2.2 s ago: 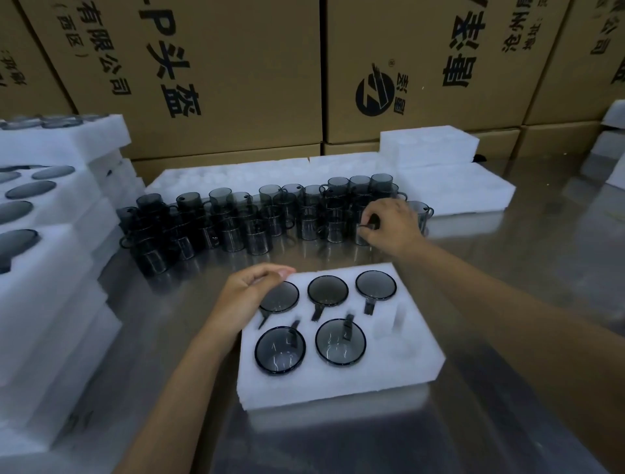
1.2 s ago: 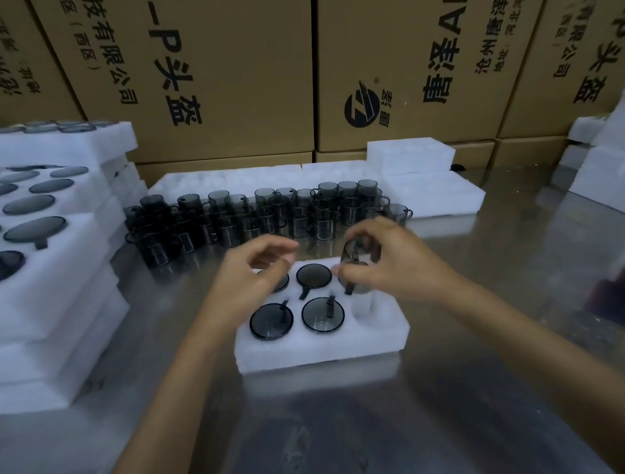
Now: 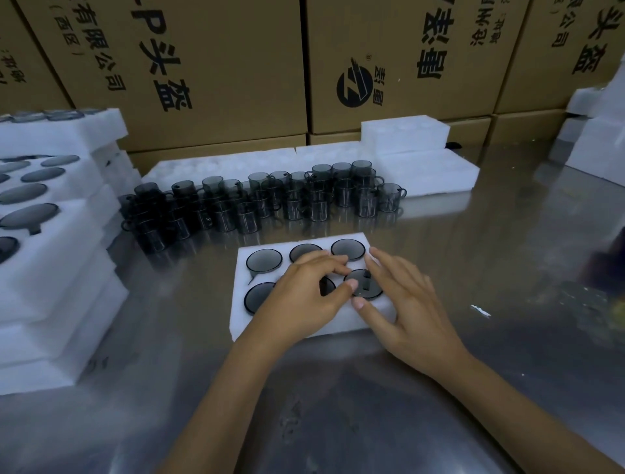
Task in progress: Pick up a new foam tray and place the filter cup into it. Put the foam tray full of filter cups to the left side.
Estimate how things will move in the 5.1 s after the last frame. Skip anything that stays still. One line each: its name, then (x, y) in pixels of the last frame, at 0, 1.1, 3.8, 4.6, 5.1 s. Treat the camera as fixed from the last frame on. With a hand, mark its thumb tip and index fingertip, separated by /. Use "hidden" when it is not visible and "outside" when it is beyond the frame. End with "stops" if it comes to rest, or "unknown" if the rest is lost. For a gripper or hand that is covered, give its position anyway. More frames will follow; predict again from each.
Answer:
white foam tray: (308, 291) (313, 290) (46, 162) stops
smoky glass filter cup: (363, 284) (361, 285) (41, 145) stops
white foam tray: (426, 172) (426, 172) (426, 172) (426, 172) (439, 168)
left hand: (353, 281)/(353, 270) (250, 258)/(262, 261) (240, 236)/(252, 231) (350, 235)/(344, 231) (349, 227)/(342, 220)
right hand: (358, 296)/(363, 256) (381, 283)/(376, 301) (206, 150)/(201, 175) (428, 194)/(432, 179) (423, 179)/(418, 169)

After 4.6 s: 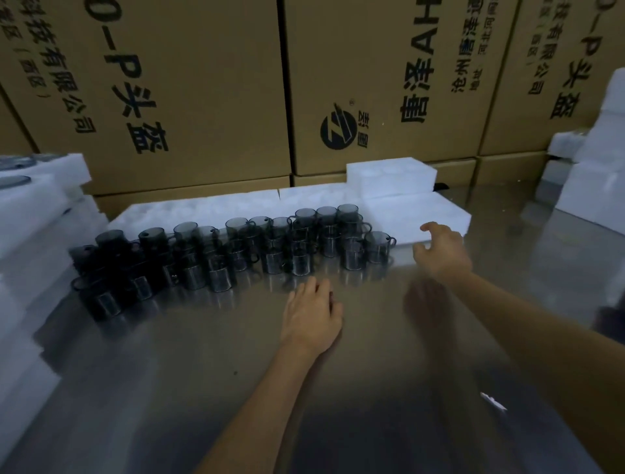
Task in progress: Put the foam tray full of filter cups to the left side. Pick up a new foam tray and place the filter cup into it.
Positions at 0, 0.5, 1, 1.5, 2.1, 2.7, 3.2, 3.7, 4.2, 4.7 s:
white foam tray: (415, 215) (430, 216) (376, 198) (309, 345) (326, 338) (326, 339) (322, 346) (318, 350) stops
smoky glass filter cup: (353, 254) (353, 254) (353, 254) (353, 254) (353, 254) (347, 232) (259, 327) (268, 347) stops
left hand: (336, 296)/(330, 289) (334, 285)/(327, 275) (274, 275)/(288, 271) (244, 324)/(238, 296) (257, 313)/(259, 285) (257, 308)/(260, 287) (233, 309)/(246, 302) (242, 327)/(250, 306) (244, 327)/(253, 312) (245, 333)/(253, 317)
right hand: (421, 246)/(423, 228) (414, 227)/(408, 216) (368, 227)/(350, 211) (282, 370)/(270, 345) (345, 261)/(349, 238) (347, 250)/(362, 245) (271, 346)/(277, 320) (266, 372)/(270, 328) (265, 372)/(269, 329) (268, 380)/(269, 333)

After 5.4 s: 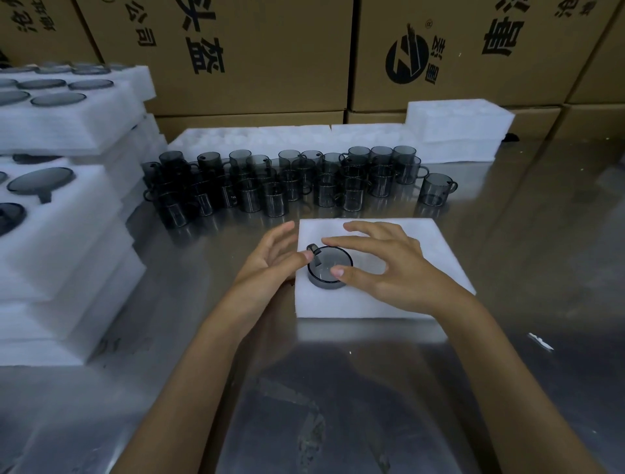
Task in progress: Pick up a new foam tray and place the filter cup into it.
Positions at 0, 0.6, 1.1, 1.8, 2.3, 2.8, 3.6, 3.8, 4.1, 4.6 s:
white foam tray: (379, 268) (378, 268) (377, 269) (377, 269) (377, 269) (377, 269) (377, 269) (377, 269) (377, 269) (359, 267)
smoky glass filter cup: (436, 191) (436, 191) (436, 191) (435, 195) (421, 149) (377, 218) (385, 261) (384, 262) (382, 270) (361, 269)
left hand: (314, 253)/(301, 221) (310, 260)/(298, 223) (287, 235)/(297, 230) (289, 231)/(301, 231) (287, 211)/(290, 198) (328, 240)/(337, 204) (377, 264)/(374, 235) (376, 261)/(372, 239) (377, 273)/(371, 247) (358, 266)/(356, 237)
right hand: (333, 269)/(321, 239) (328, 271)/(318, 246) (430, 207)/(423, 199) (424, 202)/(438, 197) (406, 175)/(438, 121) (365, 244)/(383, 192) (388, 279)/(379, 230) (389, 264)/(379, 229) (385, 276)/(373, 243) (371, 277)/(367, 242)

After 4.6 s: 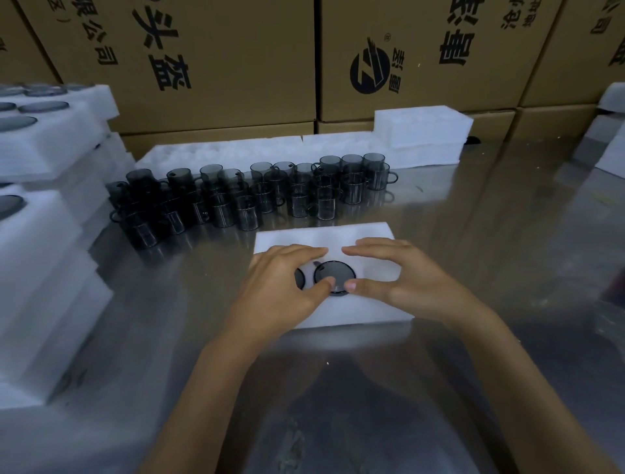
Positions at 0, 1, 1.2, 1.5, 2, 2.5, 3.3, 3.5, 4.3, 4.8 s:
white foam tray: (330, 277) (306, 277) stops
smoky glass filter cup: (334, 278) (312, 279) stops
smoky glass filter cup: (326, 203) (324, 202) (320, 208) (324, 232) (366, 252) (360, 265) (360, 272) (360, 272) (348, 272) (341, 272)
smoky glass filter cup: (247, 214) (247, 214) (247, 214) (247, 214) (247, 214) (247, 214) (247, 214) (247, 214) (249, 213) (235, 204)
left hand: (330, 275)/(327, 247) (290, 256)/(299, 247) (276, 234)/(263, 193) (290, 239)/(300, 222) (308, 254)/(325, 229) (310, 282)/(346, 242) (341, 271)/(347, 256) (341, 262)/(346, 242) (212, 251)/(221, 240) (216, 216)/(203, 194)
right hand: (343, 286)/(338, 251) (322, 206)/(326, 203) (307, 232)/(319, 193) (308, 252)/(331, 194) (335, 260)/(354, 233) (355, 252)/(353, 236) (365, 269)/(359, 232) (365, 261)/(365, 233) (241, 225)/(248, 217) (241, 216)/(247, 182)

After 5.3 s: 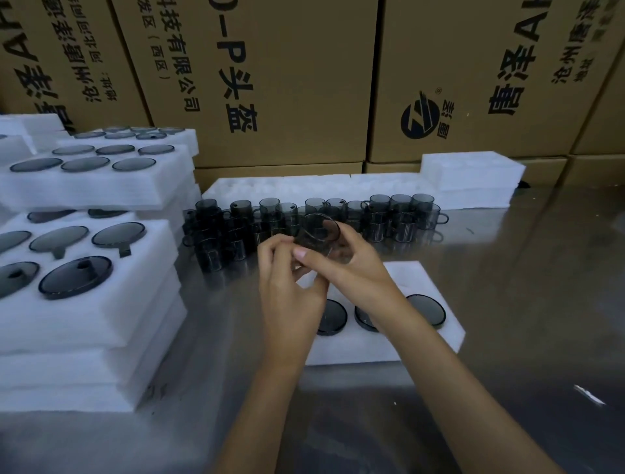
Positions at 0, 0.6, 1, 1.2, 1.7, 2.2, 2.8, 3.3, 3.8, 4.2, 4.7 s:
smoky glass filter cup: (316, 237) (327, 265) (322, 269) (323, 273) stops
smoky glass filter cup: (281, 243) (281, 243) (281, 243) (281, 243) (281, 243) (279, 244) (332, 223) (365, 266) (374, 267) (374, 270) (371, 274)
left hand: (322, 264)/(309, 250) (316, 261)/(316, 253) (312, 267)/(309, 248) (317, 274)/(314, 256) (308, 276)/(300, 262) (272, 273)/(277, 261) (281, 260)/(286, 239) (372, 273)/(360, 228) (366, 272)/(377, 265) (364, 276)/(373, 276) (361, 282)/(368, 274)
right hand: (297, 252)/(310, 231) (322, 281)/(317, 253) (332, 259)/(324, 242) (335, 267)/(327, 253) (335, 272)/(328, 256) (296, 245)/(295, 248) (346, 241)/(349, 247) (382, 275)/(385, 287) (404, 258)/(390, 243) (391, 272)/(382, 248) (386, 279)/(380, 256)

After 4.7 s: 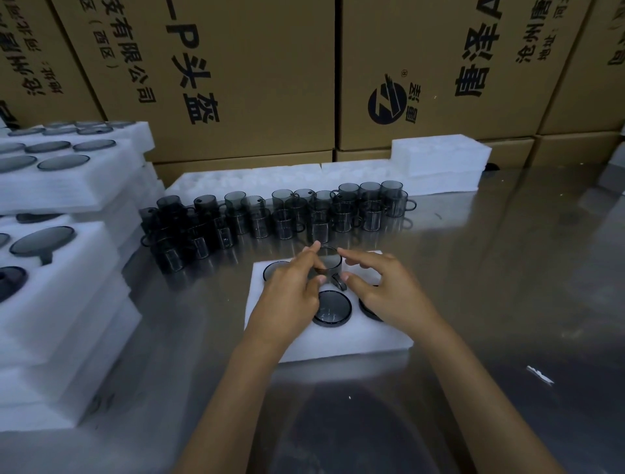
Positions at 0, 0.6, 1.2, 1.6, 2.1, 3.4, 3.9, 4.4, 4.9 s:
smoky glass filter cup: (320, 227) (320, 227) (320, 227) (312, 234) (304, 240) (323, 237) (349, 228) (365, 249) (366, 257)
left hand: (319, 276)/(326, 267) (313, 278)/(321, 274) (319, 274)/(331, 258) (320, 275)/(328, 257) (319, 275)/(328, 258) (328, 263)/(305, 220) (360, 254)/(343, 209) (376, 268)/(360, 243) (379, 276)/(360, 248)
right hand: (343, 271)/(337, 247) (346, 276)/(333, 262) (329, 234)/(330, 209) (331, 240)/(326, 242) (325, 238)/(308, 225) (345, 261)/(342, 266) (365, 255)/(362, 259) (387, 260)/(388, 268) (389, 263)/(393, 279)

